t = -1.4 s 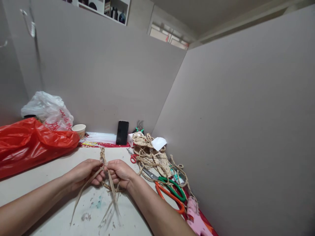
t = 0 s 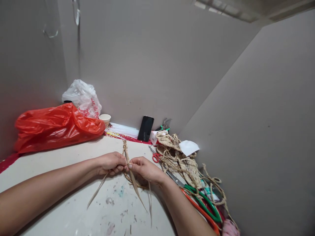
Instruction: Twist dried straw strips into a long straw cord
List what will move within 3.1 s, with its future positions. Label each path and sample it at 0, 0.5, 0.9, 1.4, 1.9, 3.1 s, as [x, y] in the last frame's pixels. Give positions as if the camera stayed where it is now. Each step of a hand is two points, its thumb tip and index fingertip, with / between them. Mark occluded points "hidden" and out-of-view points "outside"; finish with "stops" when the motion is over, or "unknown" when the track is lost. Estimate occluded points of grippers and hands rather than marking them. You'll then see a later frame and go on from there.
left hand: [130, 165]/[128, 169] [132, 165]/[127, 169] [129, 164]/[124, 170] [131, 163]/[127, 167] [133, 163]/[127, 169] [127, 216]/[121, 221]
right hand: [127, 166]/[129, 172] [131, 165]/[133, 172] [129, 168]/[129, 175] outside [127, 159]/[129, 174] [126, 166]/[126, 170]

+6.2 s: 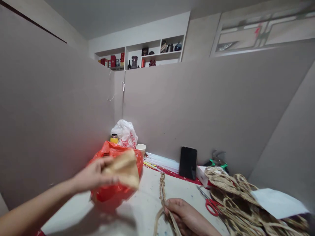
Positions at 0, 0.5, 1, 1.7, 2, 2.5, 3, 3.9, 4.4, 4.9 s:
braided straw cord: [164, 203] [164, 201] [165, 200] [167, 201] [168, 201] [169, 198] [169, 198] [172, 206] [169, 203] [167, 201]
wide dried straw husk: [124, 169] [126, 146] [123, 141] [131, 146] [142, 196] [144, 198] [139, 192] [139, 192] [134, 197] [162, 199]
narrow dried straw husk: hidden hidden hidden [123, 162] [123, 192] stops
left hand: [117, 180]/[120, 171] [119, 150]/[120, 149] [121, 147]/[121, 147] [134, 149]/[131, 156] [140, 178]/[130, 183] [156, 185]/[151, 189] [170, 196]/[171, 205] [174, 209]/[171, 210] unknown
right hand: [163, 201]/[167, 213] [163, 201]/[167, 212] [164, 199]/[167, 211] [167, 201]/[170, 209] [168, 199]/[172, 208] [170, 197]/[174, 205] [170, 198]/[172, 208] [179, 185]/[176, 184] [150, 195]/[146, 185] [162, 166]/[161, 157]

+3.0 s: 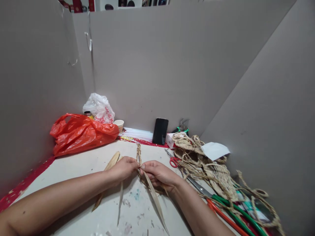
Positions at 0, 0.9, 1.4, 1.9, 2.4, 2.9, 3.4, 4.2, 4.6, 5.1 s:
wide dried straw husk: [111, 165] [111, 165] [108, 173] [131, 177] [144, 208] [143, 214] [143, 220] [172, 216] [140, 231] [173, 204]
left hand: [141, 164]/[141, 172] [144, 173]/[142, 175] unknown
right hand: [141, 166]/[143, 174] [149, 154]/[147, 153] [125, 166]/[121, 158] [133, 140]/[133, 131] [137, 183]/[139, 176] [138, 187]/[149, 197] [138, 190]/[144, 201] [170, 162]/[171, 166] unknown

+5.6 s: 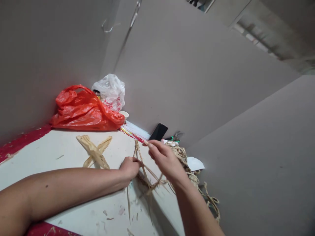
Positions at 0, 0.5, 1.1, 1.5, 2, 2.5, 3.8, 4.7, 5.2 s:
braided straw cord: [140, 161] [144, 163] [146, 164] [145, 165] [145, 164] [144, 164] [144, 164] [146, 165] [147, 165]
left hand: [144, 158]/[143, 160] [145, 163]/[144, 166] [148, 163]/[148, 168] [148, 164]/[145, 168] [147, 166]/[147, 169] [148, 165]/[147, 167] [141, 166]/[146, 167] [158, 211]/[150, 213] [149, 168]/[147, 172]
right hand: [147, 143]/[142, 145] [152, 166]/[152, 169] [151, 166]/[150, 162] [149, 167]/[150, 175] [145, 168]/[144, 176] [146, 173]/[146, 183] [145, 165]/[147, 171] [145, 167]/[145, 171] [148, 166]/[149, 172]

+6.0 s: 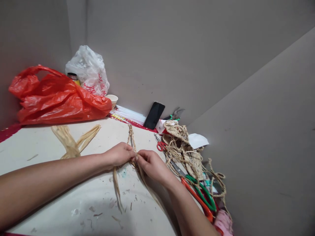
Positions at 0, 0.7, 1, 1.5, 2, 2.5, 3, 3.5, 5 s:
left hand: [136, 156]/[133, 161] [135, 156]/[129, 159] [140, 156]/[137, 159] [140, 157]/[137, 163] [134, 158]/[134, 166] [137, 167]/[139, 165] [136, 155]/[133, 162] [135, 156]/[134, 164] [138, 159]/[136, 163]
right hand: [136, 157]/[139, 165] [133, 162]/[131, 170] [133, 169]/[141, 183] [135, 151]/[137, 164] [134, 154]/[136, 164] [132, 155]/[139, 166] [135, 154]/[134, 162] [134, 156]/[133, 165] [134, 185]/[142, 196]

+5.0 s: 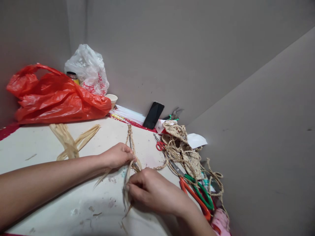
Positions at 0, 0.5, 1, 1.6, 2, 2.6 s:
wide dried straw husk: [65, 141] [65, 141] [65, 141] [65, 141] [67, 156] [55, 152]
left hand: [138, 159]/[135, 163] [138, 159]/[133, 162] [135, 161]/[132, 163] [83, 129]/[81, 131] [83, 134]/[83, 132] [86, 132]/[85, 128]
right hand: [133, 185]/[141, 196] [132, 152]/[137, 165] [133, 154]/[137, 163] stops

